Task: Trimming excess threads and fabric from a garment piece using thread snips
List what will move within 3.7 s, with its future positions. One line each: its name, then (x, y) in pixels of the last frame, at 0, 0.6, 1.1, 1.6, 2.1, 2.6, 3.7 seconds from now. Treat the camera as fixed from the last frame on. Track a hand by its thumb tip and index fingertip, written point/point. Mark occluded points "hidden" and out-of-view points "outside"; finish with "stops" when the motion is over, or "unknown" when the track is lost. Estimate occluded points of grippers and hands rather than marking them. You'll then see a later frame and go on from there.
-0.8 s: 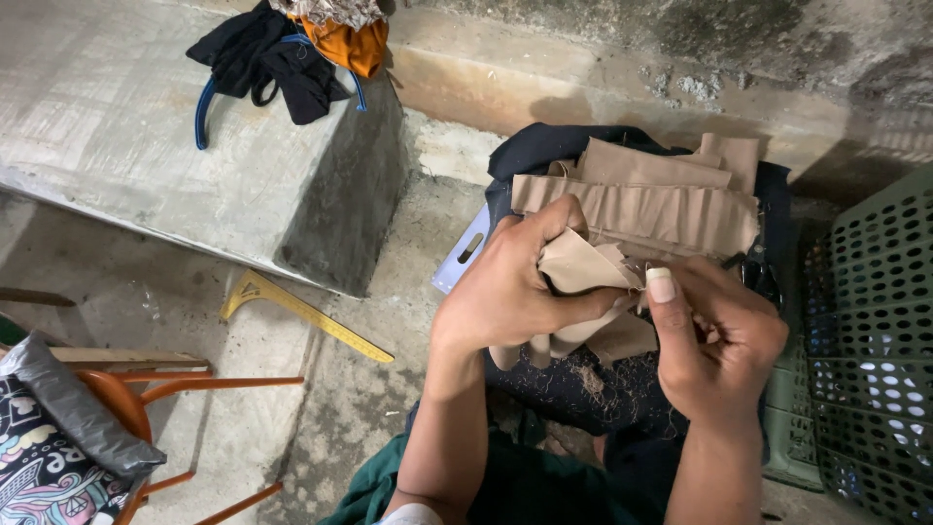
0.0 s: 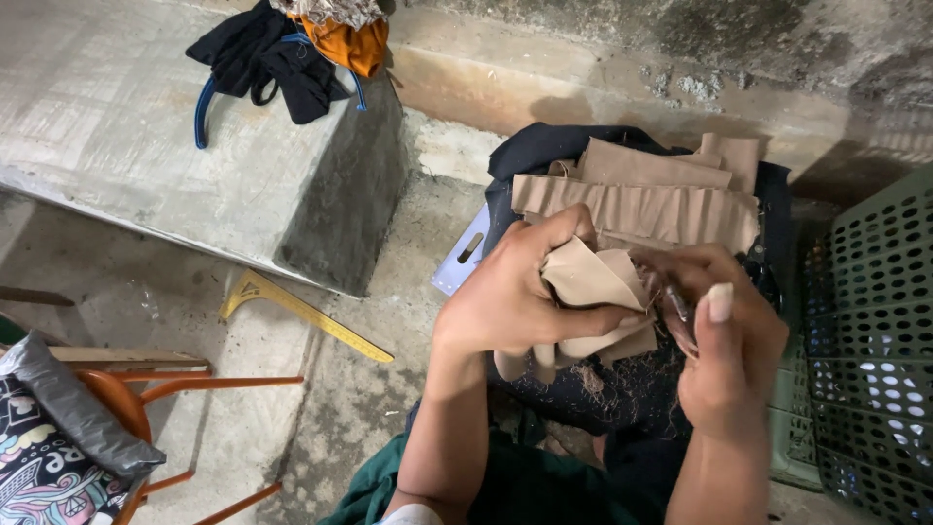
beige folded garment piece: (586, 298) (585, 318) stops
small metal thread snips: (676, 314) (677, 311) (680, 311) (681, 309) (680, 308) (682, 311) (708, 290)
left hand: (628, 315)/(585, 270) (643, 335)/(576, 273) (647, 332)/(582, 275) (646, 328)/(579, 271) (645, 330)/(581, 272) (646, 332)/(583, 272) (644, 324)/(605, 270)
right hand: (713, 300)/(645, 268) (656, 292)/(638, 288) (654, 291)/(638, 286) (657, 288)/(639, 303) (655, 287)/(638, 307) (658, 290)/(640, 297) (671, 270)/(671, 314)

